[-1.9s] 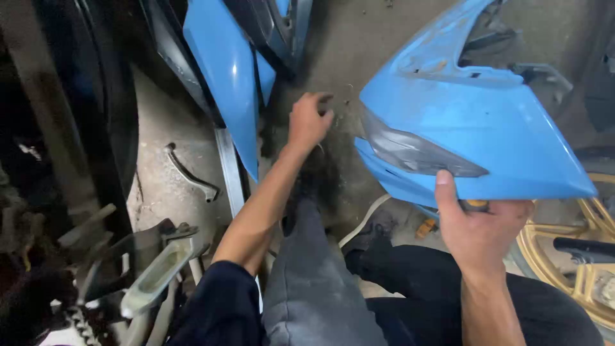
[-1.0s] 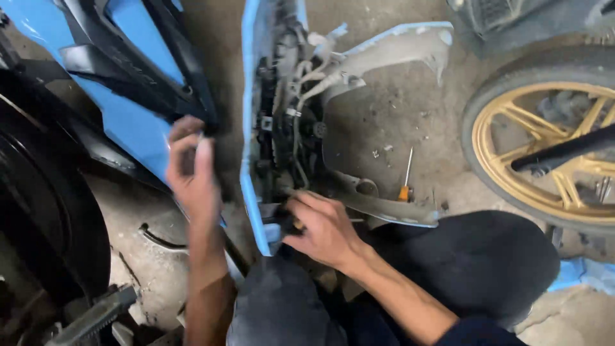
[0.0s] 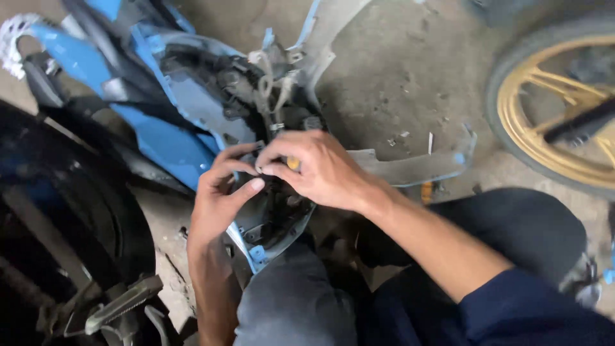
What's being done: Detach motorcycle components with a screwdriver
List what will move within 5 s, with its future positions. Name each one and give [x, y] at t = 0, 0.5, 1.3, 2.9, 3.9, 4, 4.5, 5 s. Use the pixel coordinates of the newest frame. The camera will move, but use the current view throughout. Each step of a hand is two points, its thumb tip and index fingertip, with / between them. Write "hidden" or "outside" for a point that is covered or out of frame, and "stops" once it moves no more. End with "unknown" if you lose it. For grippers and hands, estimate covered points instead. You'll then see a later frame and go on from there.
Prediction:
blue front fairing with headlight assembly: [264, 125] [253, 107] [268, 125] [284, 133] [259, 139] stops
grey and orange handled screwdriver: [293, 163] outside [466, 193] [531, 143] [279, 101] [279, 100] [273, 98] [273, 100]
small metal screw: [259, 170] [604, 165] [453, 183] hidden hidden hidden hidden hidden
left hand: [264, 182]/[257, 172] [242, 149]/[214, 157] [222, 148]/[214, 135] [238, 133]/[237, 110] [238, 119]/[236, 68] stops
right hand: [263, 167]/[257, 166] [610, 169]/[605, 161] [459, 185]/[456, 183] [541, 133]/[554, 39] [269, 109]/[266, 95] [268, 106]/[268, 96] [261, 105]/[264, 93] [262, 107]/[265, 96]

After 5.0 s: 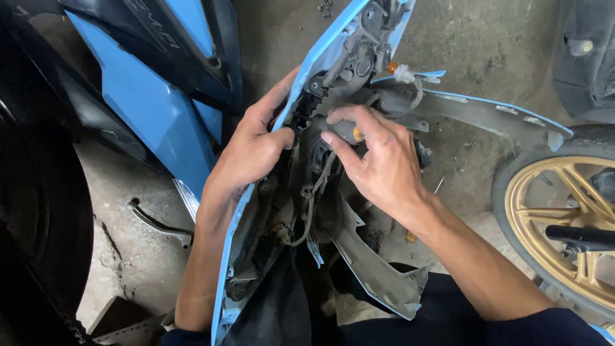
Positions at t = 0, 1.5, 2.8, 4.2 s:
blue front fairing with headlight assembly: [307, 173] [311, 168] [316, 173] [321, 162]
grey and orange handled screwdriver: [344, 132] [330, 122] [327, 134] [340, 130]
right hand: [325, 135]/[334, 120] [317, 120]/[337, 123] [313, 138]/[321, 111] [340, 136]/[352, 123]

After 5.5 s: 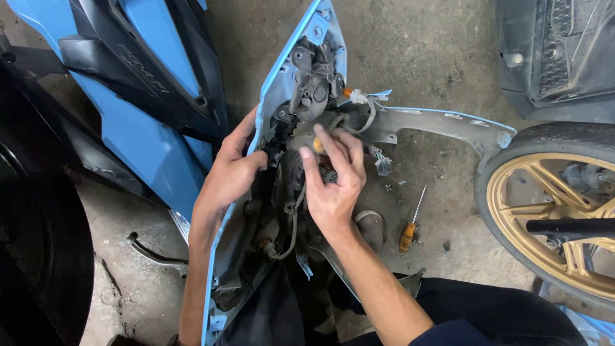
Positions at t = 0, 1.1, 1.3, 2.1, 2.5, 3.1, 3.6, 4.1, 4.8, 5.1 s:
blue front fairing with headlight assembly: [293, 178] [293, 177] [294, 177] [289, 179] [291, 178] [290, 178] [286, 182] stops
grey and orange handled screwdriver: [307, 144] [308, 145] [310, 147] [303, 142] [309, 138] [352, 150] stops
right hand: [306, 149]/[317, 128] [320, 154]/[319, 139] [305, 154]/[316, 157] [288, 150]/[315, 125] [311, 147]/[327, 122] [372, 136]/[370, 113] [285, 158]/[291, 169] [286, 150]/[295, 160] [283, 150]/[289, 156] [275, 146]/[282, 156]

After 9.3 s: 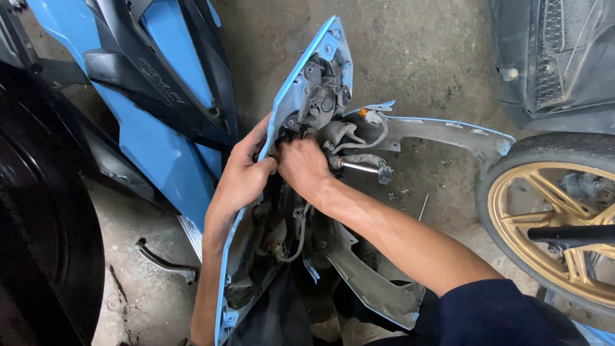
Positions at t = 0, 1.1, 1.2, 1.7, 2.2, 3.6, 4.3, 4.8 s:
blue front fairing with headlight assembly: [295, 187] [295, 187] [295, 188] [297, 186] [306, 191] [266, 135] [275, 143] [280, 145]
grey and orange handled screwdriver: [353, 164] [352, 164] [353, 165] [356, 164] [341, 180] [415, 300] [418, 289] [416, 286]
small metal screw: hidden hidden hidden hidden [305, 174] [429, 267] [430, 248] [429, 246]
left hand: [268, 173]/[275, 110] [267, 174]/[274, 111] [267, 173]/[274, 111] [271, 171]/[277, 110] [273, 171]/[286, 116] [184, 156]/[174, 134] [212, 172]/[184, 156] [222, 176]/[195, 149]
right hand: [287, 162]/[289, 165] [286, 159]/[288, 166] [287, 159]/[289, 167] [291, 159]/[292, 160] [312, 174]/[309, 166] [427, 267]/[427, 264] [431, 250]/[428, 248] [431, 249]/[428, 248]

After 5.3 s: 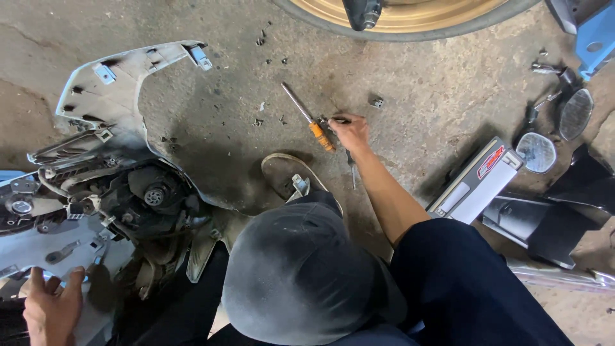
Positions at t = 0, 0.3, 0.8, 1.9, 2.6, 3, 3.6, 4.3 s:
blue front fairing with headlight assembly: [120, 197] [123, 195] [112, 229] [69, 265] [72, 255] [87, 247] [84, 249] [79, 251]
grey and orange handled screwdriver: [351, 161] [355, 160] [310, 147] [76, 254] [94, 228] hidden hidden [111, 231]
left hand: [79, 271]/[49, 274] [86, 271]/[57, 275] [58, 290]/[34, 266] [46, 269]/[41, 262] [30, 272]/[26, 263] [36, 271]/[29, 262] [35, 273]/[30, 263] [40, 271]/[34, 263]
right hand: [329, 121]/[335, 118] [333, 118]/[333, 115] [267, 126]/[263, 116] [75, 260]/[73, 248] [99, 260]/[97, 217] [107, 243]/[131, 221] [112, 244]/[136, 229] [100, 252]/[122, 234]

